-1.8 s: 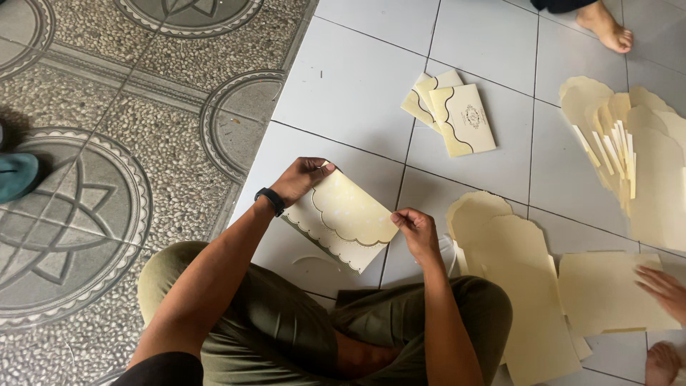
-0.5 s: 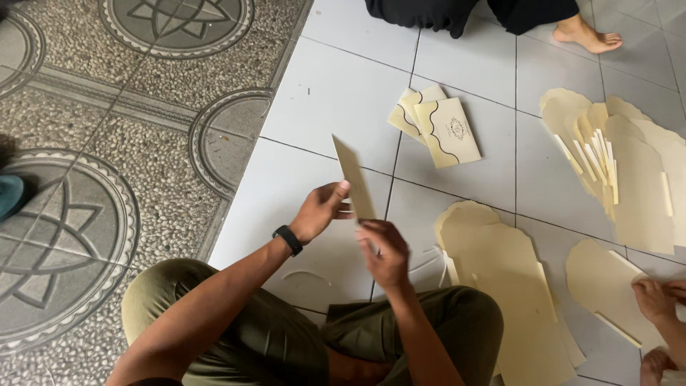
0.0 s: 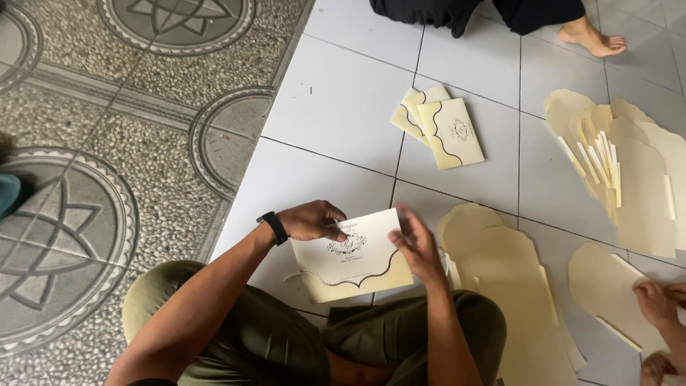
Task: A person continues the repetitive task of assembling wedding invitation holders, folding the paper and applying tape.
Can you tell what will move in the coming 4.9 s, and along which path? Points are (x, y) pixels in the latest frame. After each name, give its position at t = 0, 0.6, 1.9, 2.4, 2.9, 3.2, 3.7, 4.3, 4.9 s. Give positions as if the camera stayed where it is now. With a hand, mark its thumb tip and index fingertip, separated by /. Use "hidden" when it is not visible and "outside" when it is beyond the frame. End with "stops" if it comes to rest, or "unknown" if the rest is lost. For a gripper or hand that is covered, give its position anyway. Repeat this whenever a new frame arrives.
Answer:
folded cream invitation holder: (352, 255) (448, 133) (433, 139) stops
scalloped cream invitation sheet: (519, 303) (519, 303) (532, 295) (404, 182) (328, 199) (327, 201) (337, 191) (309, 214) (311, 211)
left hand: (346, 237)/(352, 229) (315, 248)/(294, 203) (313, 245)/(294, 198) (352, 203)/(346, 180) (318, 203)/(295, 210) (327, 234)/(324, 236) (324, 232)/(332, 221) (339, 247)/(344, 235) (344, 241)/(341, 207)
right hand: (388, 233)/(398, 212) (478, 141)/(495, 158) (566, 288)/(573, 285) (466, 159)/(472, 143) (340, 257)/(342, 237) (341, 254)/(338, 237) (377, 237)/(400, 226) (348, 255)/(370, 223) (351, 243)/(361, 236)

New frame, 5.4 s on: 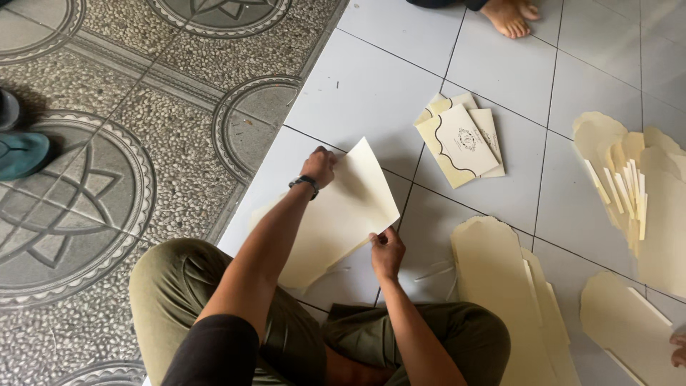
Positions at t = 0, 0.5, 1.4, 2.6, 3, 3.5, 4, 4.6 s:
scalloped cream invitation sheet: (332, 217) (335, 223) (329, 237) (328, 239) (328, 237) (330, 242) stops
left hand: (329, 169)/(337, 162) (326, 175)/(334, 163) (306, 184)/(331, 181) (306, 221)/(327, 195) (331, 223)/(341, 194) (348, 232)/(351, 200) (348, 230)/(334, 186) (345, 251)/(354, 205)
right hand: (373, 234)/(377, 231) (386, 221)/(391, 218) (391, 226)/(371, 215) (375, 255)/(363, 225) (360, 253)/(362, 224) (369, 248)/(367, 212) (367, 246)/(380, 218) (364, 250)/(381, 221)

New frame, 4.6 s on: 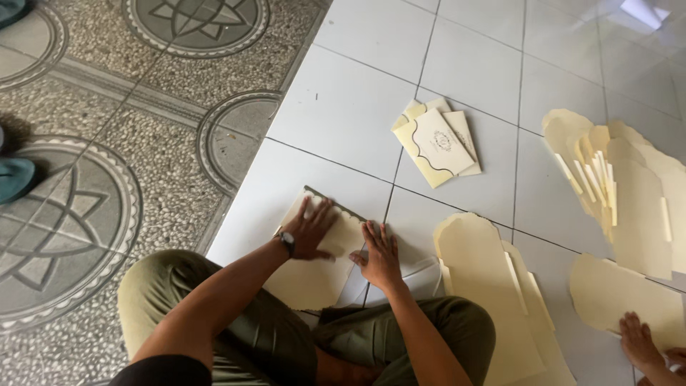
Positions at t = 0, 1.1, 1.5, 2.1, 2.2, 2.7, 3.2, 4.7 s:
white tape backing strip: hidden hidden hidden hidden hidden (366, 233) (365, 229) (418, 219)
left hand: (332, 255)/(338, 210) (358, 222)/(365, 210) (366, 223)/(369, 218) (363, 230)/(355, 231) (361, 228)/(355, 229) (359, 234)/(354, 233) (362, 228)/(358, 228) (358, 215)/(356, 217)
right hand: (350, 253)/(365, 224) (371, 223)/(376, 214) (376, 222)/(376, 218) (374, 226)/(373, 222) (373, 226)/(372, 223) (375, 228)/(373, 225) (373, 225)/(370, 222) (379, 242)/(374, 231)

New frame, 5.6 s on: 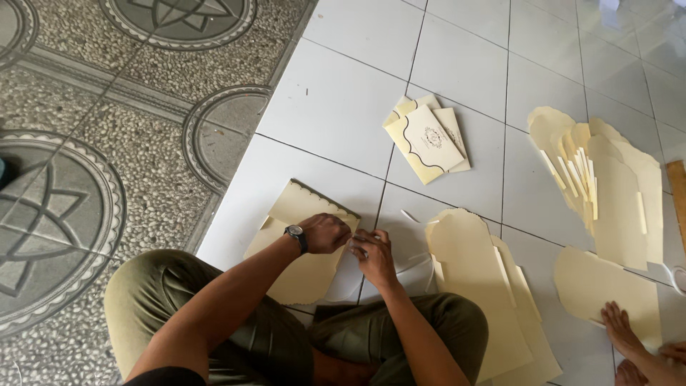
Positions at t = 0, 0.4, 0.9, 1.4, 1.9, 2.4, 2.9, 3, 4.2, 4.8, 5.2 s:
scalloped cream invitation sheet: (302, 242) (300, 239) (300, 237) (299, 239) (296, 235) (299, 238) (297, 236) (295, 238) (367, 239) (371, 279) (358, 282)
left hand: (348, 238)/(338, 237) (346, 241)/(339, 238) (342, 252)/(342, 240) (340, 257)/(347, 223) (327, 229)/(326, 192) (307, 203)/(297, 176) (284, 198)/(274, 183) (285, 194)/(278, 183) (362, 214)/(364, 169) (392, 223)/(386, 227) (395, 233)/(392, 222)
right hand: (349, 248)/(351, 240) (354, 228)/(355, 217) (354, 230)/(355, 219) (350, 234)/(354, 219) (339, 238)/(346, 221) (330, 248)/(346, 222) (326, 254)/(344, 220) (327, 253)/(345, 221) (425, 231)/(422, 223) (408, 232)/(409, 225) (409, 235)/(402, 225)

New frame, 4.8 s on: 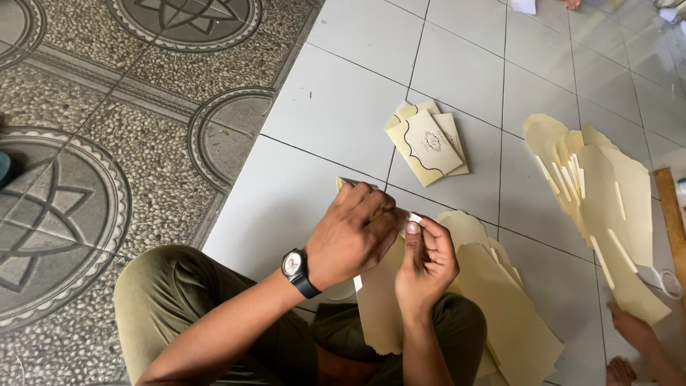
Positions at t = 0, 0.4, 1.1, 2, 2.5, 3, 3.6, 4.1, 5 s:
scalloped cream invitation sheet: (381, 273) (369, 275) (361, 292) (363, 296) (395, 267) (383, 262) (348, 237) (338, 240) (336, 241)
white tape backing strip: hidden hidden hidden (402, 229) (352, 176) (284, 157) (292, 151) stops
left hand: (402, 218)/(397, 222) (407, 227)/(403, 217) (404, 235)/(399, 223) (403, 234)/(396, 229) (338, 167)/(339, 168) (284, 176)/(268, 145) (314, 208)/(313, 199) (305, 207)/(304, 203) (301, 226)/(306, 213)
right hand: (415, 229)/(416, 222) (417, 231)/(411, 221) (414, 237)/(411, 231) (407, 238)/(407, 233) (440, 237)/(442, 234) (421, 227)/(422, 224) (327, 226)/(325, 217) (342, 221)/(355, 202) (335, 226)/(330, 199)

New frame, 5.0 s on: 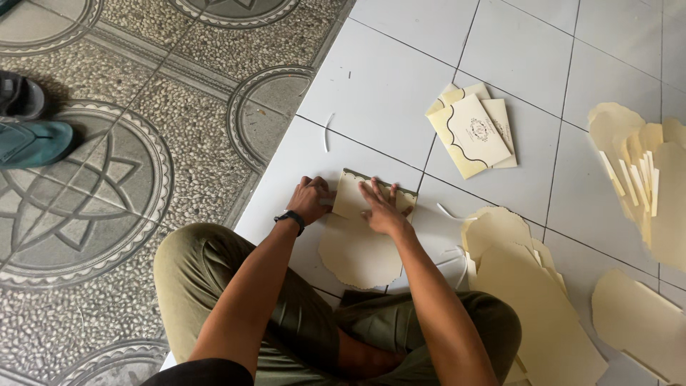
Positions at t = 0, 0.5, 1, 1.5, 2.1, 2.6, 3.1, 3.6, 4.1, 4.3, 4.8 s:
scalloped cream invitation sheet: (366, 227) (365, 229) (364, 231) (366, 227) (365, 230) (366, 229) (371, 220) (370, 197) (384, 176) (395, 184) (399, 175)
left hand: (331, 210)/(337, 197) (330, 221)/(336, 197) (330, 221)/(334, 198) (330, 219)/(335, 199) (327, 218)/(339, 185) (332, 220)/(339, 187) (342, 208)/(340, 184) (328, 160)/(334, 153) (352, 185)/(350, 175) (355, 189)/(355, 181) (356, 176)/(351, 180)
right hand: (366, 213)/(362, 184) (353, 221)/(346, 178) (337, 214)/(342, 179) (338, 200)/(345, 177) (329, 203)/(345, 178) (402, 224)/(411, 192) (415, 219)/(424, 211) (413, 223)/(405, 215) (429, 206)/(445, 192) (431, 204)/(442, 191) (436, 205)/(431, 212)

